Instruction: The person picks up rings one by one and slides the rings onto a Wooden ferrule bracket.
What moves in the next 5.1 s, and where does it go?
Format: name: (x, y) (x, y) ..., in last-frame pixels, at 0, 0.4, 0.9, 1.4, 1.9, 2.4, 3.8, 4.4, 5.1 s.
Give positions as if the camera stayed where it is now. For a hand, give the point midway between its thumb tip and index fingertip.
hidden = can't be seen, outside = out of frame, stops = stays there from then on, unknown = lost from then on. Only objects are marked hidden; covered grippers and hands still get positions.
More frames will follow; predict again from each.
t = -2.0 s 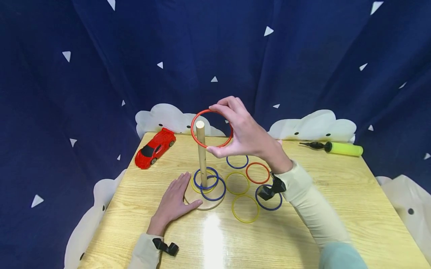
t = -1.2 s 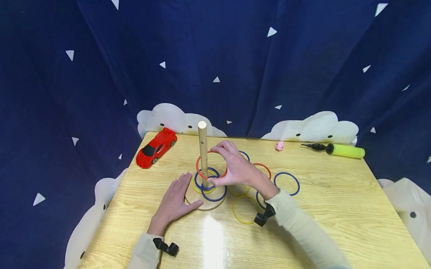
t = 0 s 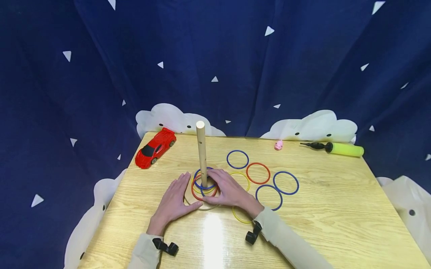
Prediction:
blue plastic ring: (286, 183) (286, 183) (286, 183) (286, 183) (286, 183) (286, 183) (287, 183) (282, 170) (248, 137)
right hand: (205, 186) (223, 186) (273, 178) (293, 182) (289, 183) (288, 183) (289, 184) (284, 170) (251, 136)

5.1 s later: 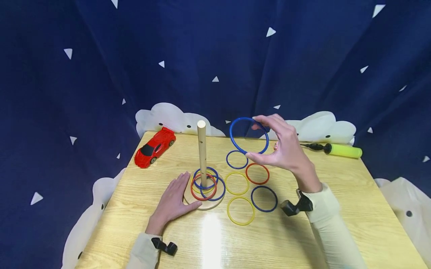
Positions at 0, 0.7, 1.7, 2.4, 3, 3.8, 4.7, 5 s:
blue plastic ring: (249, 137) (203, 144) (207, 178) stops
red plastic ring: (257, 173) (257, 173) (257, 173) (257, 173) (257, 173) (259, 175) (257, 163) (253, 153)
right hand: (252, 136) (206, 145) (210, 179) (238, 169) (258, 171) (259, 175) (258, 163) (254, 153)

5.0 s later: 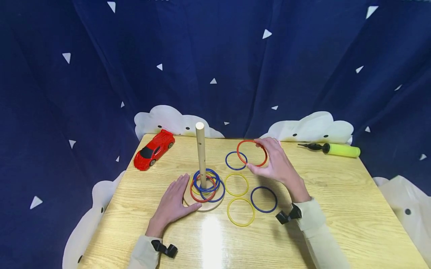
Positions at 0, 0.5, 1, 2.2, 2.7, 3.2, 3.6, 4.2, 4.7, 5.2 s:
red plastic ring: (252, 154) (240, 130) (211, 130) (207, 183) (208, 188) (210, 191) stops
right hand: (253, 154) (239, 131) (213, 131) (206, 183) (208, 189) (218, 190) (245, 188) (266, 195) (265, 197) (265, 199)

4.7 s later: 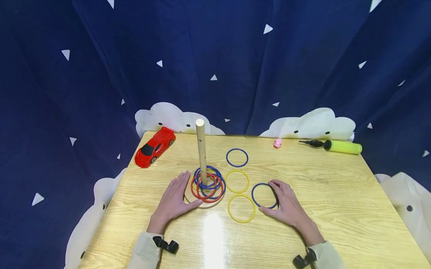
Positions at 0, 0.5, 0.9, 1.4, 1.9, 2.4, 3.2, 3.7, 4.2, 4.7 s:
blue plastic ring: (265, 196) (266, 196) (266, 197) (266, 197) (265, 194) (264, 183) (251, 141) (224, 124) (205, 143) (208, 168)
right hand: (266, 195) (266, 196) (266, 197) (267, 197) (266, 194) (265, 183) (252, 142) (225, 125) (208, 143) (210, 168)

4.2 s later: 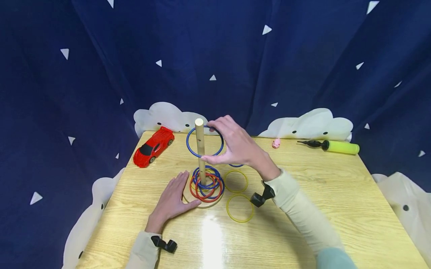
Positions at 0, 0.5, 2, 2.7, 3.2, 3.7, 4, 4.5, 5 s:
blue plastic ring: (205, 143) (207, 168) (200, 178) stops
yellow plastic ring: (236, 182) (236, 182) (236, 182) (240, 179) (247, 179) (248, 179) (245, 168) (241, 151) (232, 126)
right hand: (207, 143) (209, 168) (236, 176) (241, 178) (249, 179) (250, 177) (248, 168) (243, 151) (233, 127)

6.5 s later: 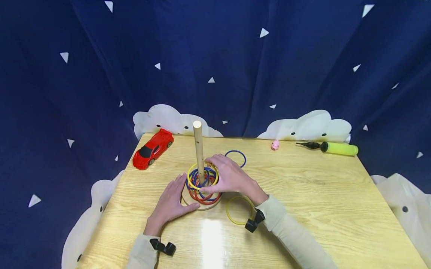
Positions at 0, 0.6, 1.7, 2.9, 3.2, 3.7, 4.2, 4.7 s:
yellow plastic ring: (203, 176) (202, 187) stops
yellow plastic ring: (240, 211) (240, 211) (240, 211) (242, 206) (242, 205) (242, 196) (243, 172) (237, 144)
right hand: (205, 176) (203, 187) (242, 206) (244, 206) (244, 206) (245, 195) (246, 173) (240, 145)

